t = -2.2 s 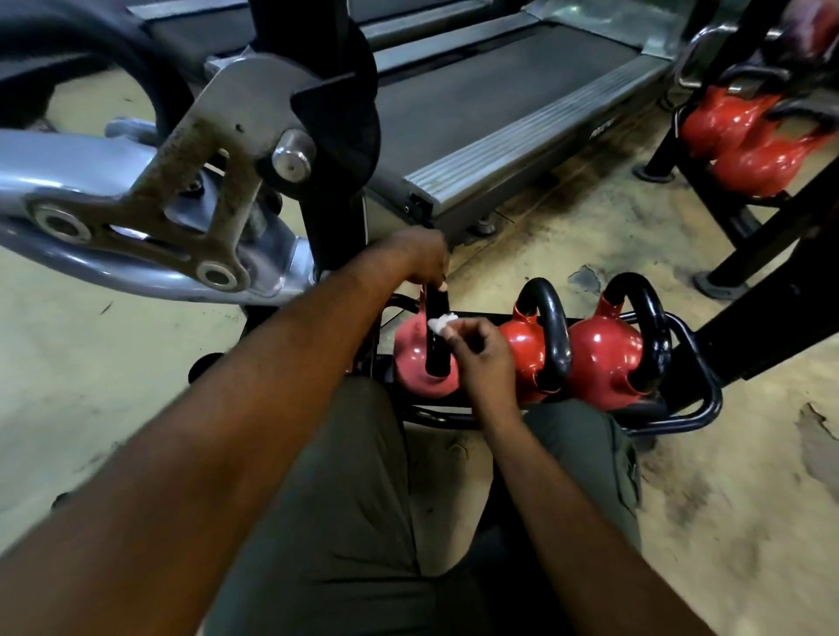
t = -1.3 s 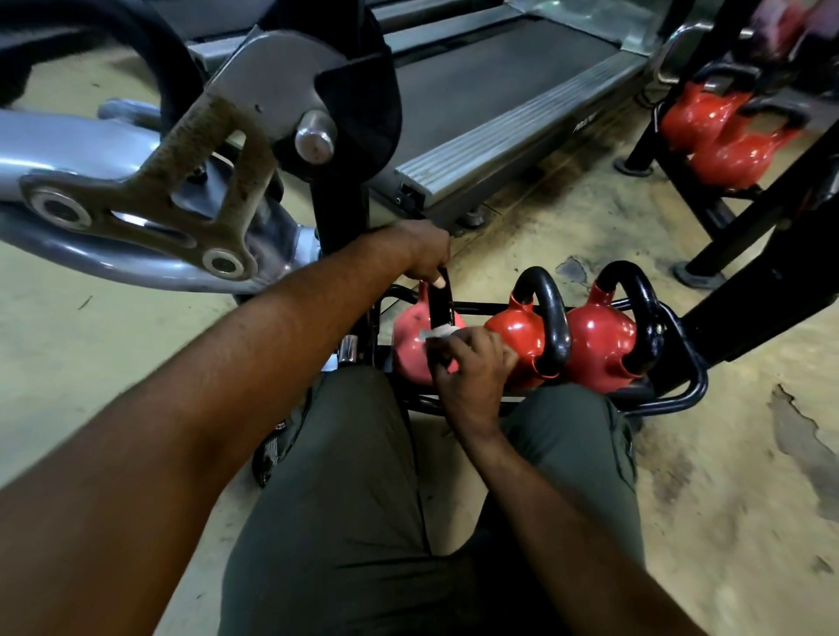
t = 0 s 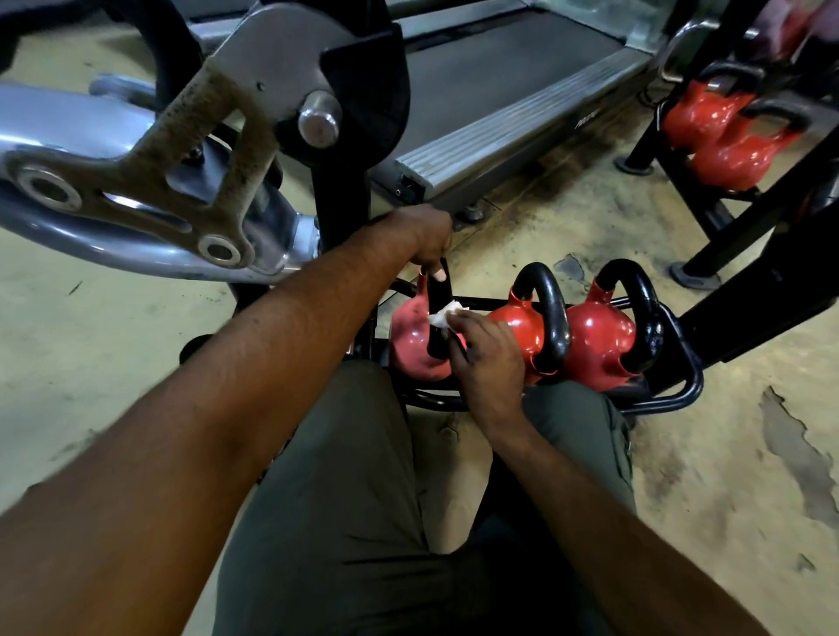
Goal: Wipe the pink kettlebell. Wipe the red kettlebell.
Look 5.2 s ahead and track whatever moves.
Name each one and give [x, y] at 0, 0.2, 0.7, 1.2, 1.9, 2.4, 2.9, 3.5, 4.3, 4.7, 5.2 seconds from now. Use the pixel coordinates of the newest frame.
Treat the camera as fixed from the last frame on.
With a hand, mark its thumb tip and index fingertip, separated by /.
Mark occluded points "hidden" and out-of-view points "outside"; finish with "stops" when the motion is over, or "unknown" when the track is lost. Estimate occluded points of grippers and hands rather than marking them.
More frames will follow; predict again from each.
small white wipe: [446, 315] [441, 304] [440, 306] [439, 308] [503, 326] [564, 344] [555, 347] [574, 350] [567, 334] [579, 337] [548, 304]
left hand: [440, 276]/[436, 259] [442, 279]/[435, 264] [438, 275]/[438, 253] [440, 265]/[440, 258] [476, 291]/[482, 277] [564, 293]/[557, 279] [563, 294]/[556, 278] [568, 283]/[563, 265] [565, 287]/[558, 272] [555, 281]/[558, 279] [540, 367]/[558, 349]
right hand: [448, 329]/[451, 314] [439, 350]/[433, 314] [464, 371]/[470, 349] [449, 342]/[443, 313] [513, 330]/[509, 319] [559, 360]/[564, 346] [553, 370]/[553, 355] [573, 354]/[580, 348] [564, 341]/[572, 340] [576, 333]/[576, 344] [549, 306]/[562, 301]

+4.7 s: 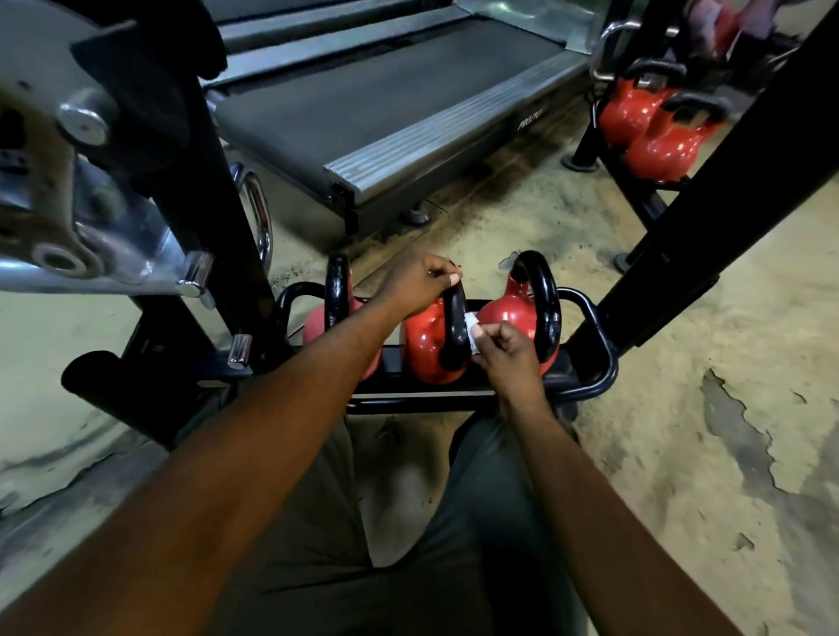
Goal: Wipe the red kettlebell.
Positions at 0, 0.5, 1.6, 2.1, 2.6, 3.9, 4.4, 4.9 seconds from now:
small white wipe: [472, 332] [437, 301] [435, 268] [425, 265] [439, 280] hidden [432, 268] [458, 288]
left hand: [450, 279]/[455, 276] [430, 364]/[450, 345] [464, 326]/[469, 304] [457, 319]/[460, 298] [465, 331]/[470, 319] [463, 332]/[469, 321] [451, 338]/[459, 316] [442, 343]/[452, 327]
right hand: [470, 328]/[470, 339] [438, 303]/[448, 297] [438, 263]/[445, 265] [437, 262]/[441, 271] [439, 279]/[443, 261] [437, 278]/[435, 270] [430, 263]/[449, 265] [460, 286]/[463, 292]

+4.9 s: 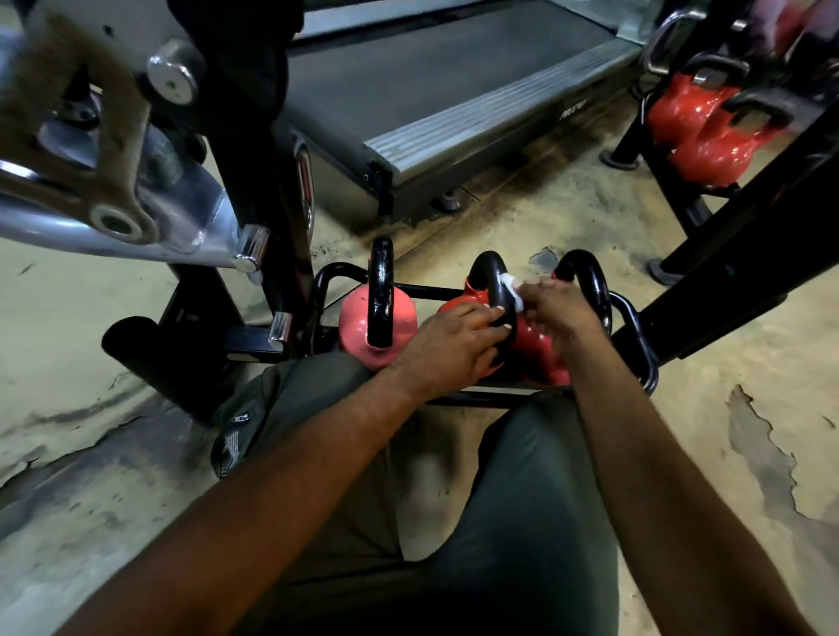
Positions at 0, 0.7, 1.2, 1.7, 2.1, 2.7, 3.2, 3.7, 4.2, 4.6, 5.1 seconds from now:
small white wipe: [511, 290] [509, 276] [496, 293] [505, 303] [516, 328] [494, 353] [528, 328] [514, 337] [500, 345] [503, 359] [508, 358]
left hand: [494, 347]/[503, 330] [499, 363]/[502, 342] [478, 387]/[500, 340] [477, 368]/[487, 346] [468, 296]/[480, 271] [510, 285]/[506, 269] [517, 285]/[514, 268] [505, 283]/[501, 267] [511, 281]/[507, 264] stops
right hand: [513, 288]/[516, 295] [508, 274]/[508, 288] [493, 287]/[508, 290] [506, 299]/[507, 304] [519, 324]/[518, 334] [484, 343]/[490, 338] [534, 330]/[529, 328] [476, 350]/[475, 345] [503, 369]/[496, 350] [497, 361]/[524, 355] [513, 370]/[517, 351]

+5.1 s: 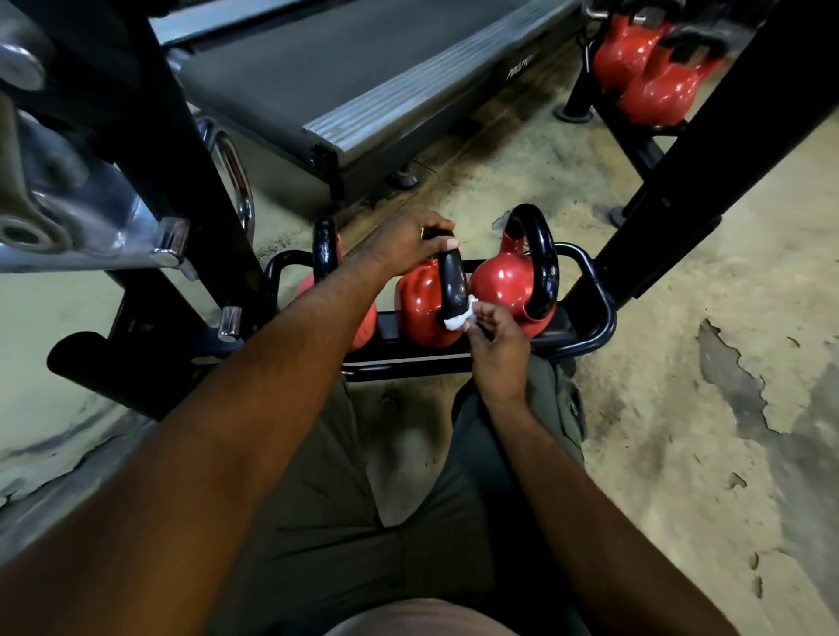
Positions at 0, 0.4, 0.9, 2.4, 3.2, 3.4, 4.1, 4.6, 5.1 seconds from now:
small white wipe: [460, 317] [467, 317] [462, 268] [542, 309] [550, 246] [541, 224] [535, 220] [512, 229] [531, 204]
left hand: [453, 243]/[450, 227] [452, 247]/[450, 230] [449, 244]/[448, 229] [551, 230]/[550, 218] [513, 242]/[536, 226] [516, 266]/[534, 253] [539, 258]/[549, 240] [542, 266]/[550, 244] [539, 274]/[544, 253]
right hand: [466, 328]/[468, 309] [461, 316]/[452, 299] [472, 284]/[452, 278] [537, 314]/[558, 311] [549, 255]/[544, 257] [540, 222]/[558, 229] [536, 222]/[538, 222] [505, 229]/[509, 217] [532, 199]/[535, 202]

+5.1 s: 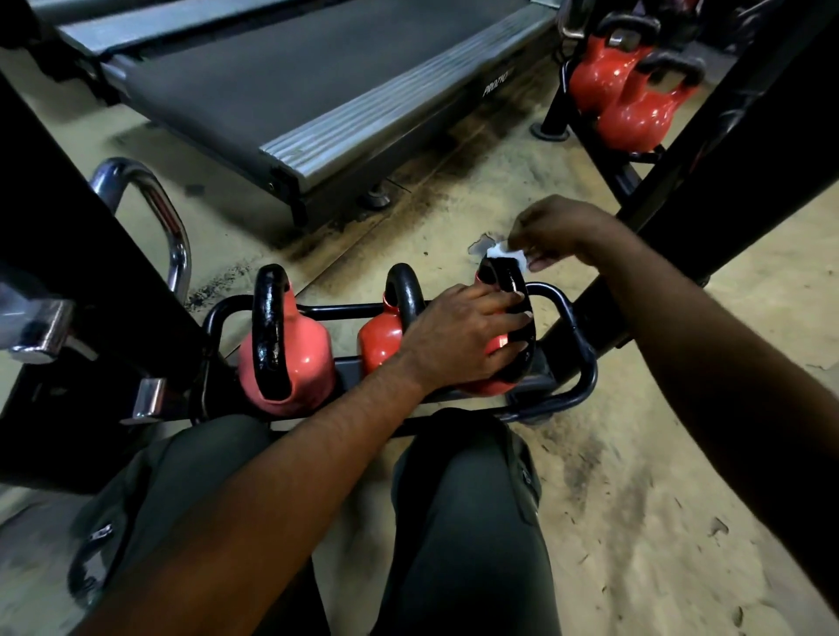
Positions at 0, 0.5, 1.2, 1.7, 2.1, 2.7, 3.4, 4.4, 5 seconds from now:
small white wipe: [507, 254] [483, 282] [505, 253] [494, 268] [484, 280] [490, 289] [496, 300] [533, 286] [504, 315]
left hand: [517, 342]/[522, 316] [523, 351]/[528, 326] [518, 349]/[523, 323] [530, 349]/[532, 325] [516, 351]/[519, 326] [509, 399]/[527, 356] [499, 405]/[522, 354] [498, 286]/[516, 270] [511, 277]/[511, 267]
right hand: [508, 249]/[511, 252] [477, 277]/[487, 264] [514, 246]/[514, 255] [497, 287]/[493, 265] [511, 284]/[488, 289] [493, 279]/[498, 268] [529, 303]/[512, 303] [528, 302]/[506, 302] [502, 322]/[506, 302]

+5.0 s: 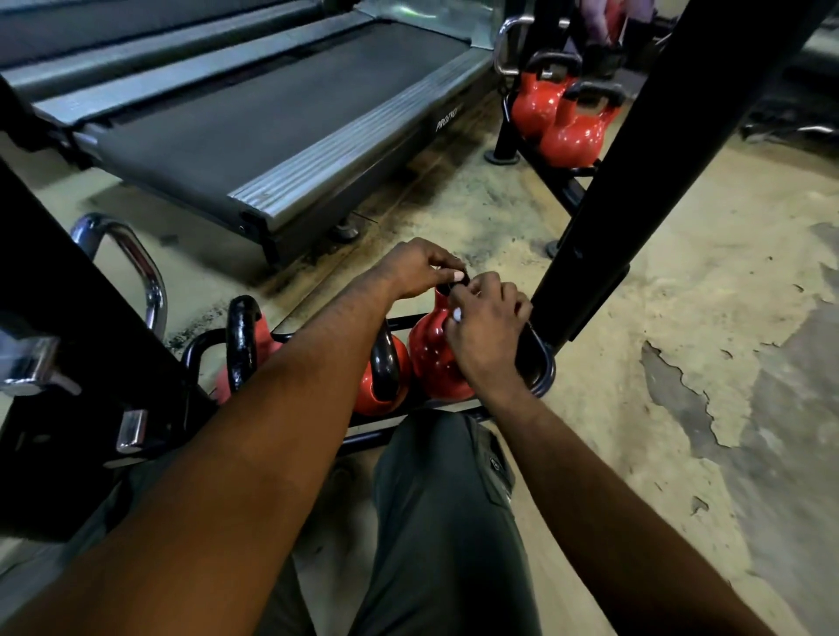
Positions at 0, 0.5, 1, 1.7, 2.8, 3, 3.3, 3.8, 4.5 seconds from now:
small white wipe: [456, 313] [480, 304] [472, 314] hidden [452, 334] [497, 346] [483, 342] [478, 365] [481, 365]
left hand: [460, 279]/[461, 270] [459, 282]/[462, 273] [454, 292]/[462, 277] [461, 308]/[475, 292] [459, 312]/[466, 291] [459, 325]/[470, 299] [452, 324]/[472, 301] [466, 324]/[472, 301] [461, 327]/[470, 299]
right hand: [455, 320]/[457, 301] [474, 309]/[464, 313] [457, 318]/[471, 309] [481, 314]/[465, 316] [486, 329]/[471, 331] [502, 342]/[486, 351] [475, 362]/[474, 353] [476, 371]/[480, 346] [470, 381]/[494, 368]

